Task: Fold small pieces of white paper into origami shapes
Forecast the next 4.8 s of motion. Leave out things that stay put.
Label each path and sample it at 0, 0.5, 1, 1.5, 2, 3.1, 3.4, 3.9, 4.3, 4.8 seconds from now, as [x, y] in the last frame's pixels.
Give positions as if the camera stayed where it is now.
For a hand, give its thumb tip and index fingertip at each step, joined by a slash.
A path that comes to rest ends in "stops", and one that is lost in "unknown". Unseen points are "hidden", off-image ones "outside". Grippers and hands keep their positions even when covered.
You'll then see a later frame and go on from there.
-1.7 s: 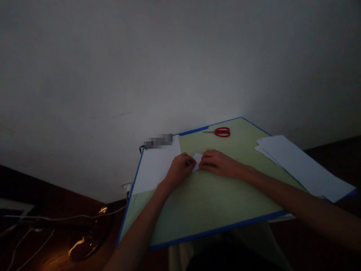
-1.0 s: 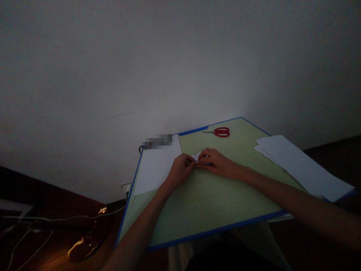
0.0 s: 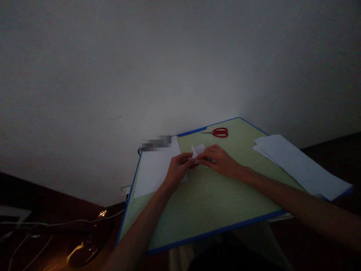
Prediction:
small folded white origami paper: [197, 152] [198, 152] [195, 148] [194, 148] [193, 147] stops
left hand: [198, 160]/[195, 155] [199, 159]/[198, 157] [191, 153]/[189, 151] [192, 151]/[190, 150] [197, 157]/[188, 149] [195, 157]/[187, 148] [193, 153]/[187, 150] [191, 152]/[186, 150] stops
right hand: [198, 163]/[196, 160] [198, 159]/[203, 156] [202, 156]/[200, 152] [203, 153]/[202, 153] [202, 154]/[201, 153] [202, 153]/[202, 152] [201, 153]/[203, 151] [202, 154]/[205, 153] [201, 154]/[205, 147] [201, 154]/[203, 151]

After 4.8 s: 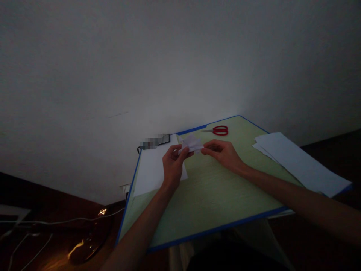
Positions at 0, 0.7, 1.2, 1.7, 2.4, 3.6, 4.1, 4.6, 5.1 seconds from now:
left hand: [189, 148]/[185, 148] [189, 147]/[185, 147] [190, 148]/[186, 147] [189, 148]/[186, 146] [191, 148]/[188, 147] [192, 148]/[189, 148] [196, 150]/[192, 149] stops

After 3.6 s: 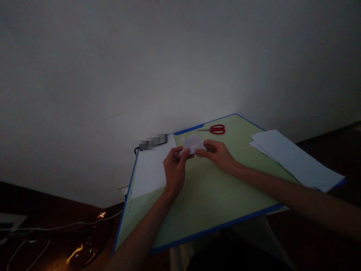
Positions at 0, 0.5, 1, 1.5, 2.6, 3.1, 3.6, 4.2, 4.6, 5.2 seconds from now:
right hand: [196, 153]/[199, 150] [195, 154]/[198, 150] [195, 155]/[197, 152] [195, 154]/[197, 152] [193, 156]/[196, 151] [196, 152]/[199, 155] [196, 154]/[198, 154] [194, 156]/[195, 159] stops

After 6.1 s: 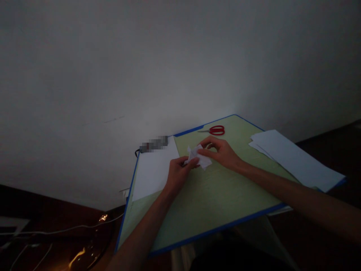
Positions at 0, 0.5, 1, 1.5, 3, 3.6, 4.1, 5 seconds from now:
small folded white origami paper: [199, 157] [199, 156] [201, 157] [202, 161] [195, 152] [193, 154] [189, 157] [188, 156]
left hand: [199, 159]/[199, 163] [198, 158]/[198, 165] [197, 158]/[193, 154] [201, 160]/[196, 158] [188, 152]/[181, 148] [190, 153]/[187, 154] [191, 154]/[189, 151] [192, 155]/[187, 154]
right hand: [198, 152]/[200, 147] [198, 150]/[200, 149] [199, 148]/[200, 150] [197, 156]/[197, 155] [199, 149]/[195, 147] [203, 155]/[195, 152] [199, 165]/[190, 156] [198, 164]/[193, 163]

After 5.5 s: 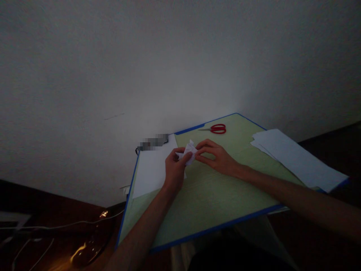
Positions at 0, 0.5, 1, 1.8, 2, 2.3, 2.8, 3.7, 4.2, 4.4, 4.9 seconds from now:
small folded white origami paper: [190, 153] [191, 153] [192, 154] [200, 153] [201, 155] [202, 153] [199, 150] [196, 147] [195, 144] stops
left hand: [193, 153]/[187, 150] [193, 153]/[189, 149] [195, 154]/[191, 150] [198, 161]/[194, 151] [200, 160]/[194, 149] [196, 156]/[191, 145] [197, 160]/[193, 149] [191, 152]/[191, 150] [194, 153]/[193, 151] stops
right hand: [196, 159]/[196, 158] [198, 164]/[194, 160] [195, 161]/[196, 160] [200, 154]/[198, 141] [201, 151]/[200, 136] [203, 147]/[204, 144] [206, 158]/[197, 147] [202, 154]/[200, 152] [203, 147]/[202, 145] [203, 147]/[204, 147] [204, 146]/[206, 146]

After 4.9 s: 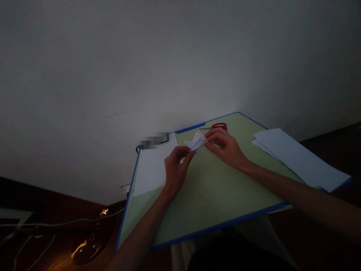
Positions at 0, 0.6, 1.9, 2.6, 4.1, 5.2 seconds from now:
small folded white origami paper: [196, 142] [197, 142] [197, 142] [197, 142] [195, 157] [194, 158]
right hand: [205, 144]/[207, 145] [205, 145]/[206, 145] [204, 144]/[207, 144] [204, 145]/[207, 145] [199, 155]/[197, 149] [202, 158]/[200, 157]

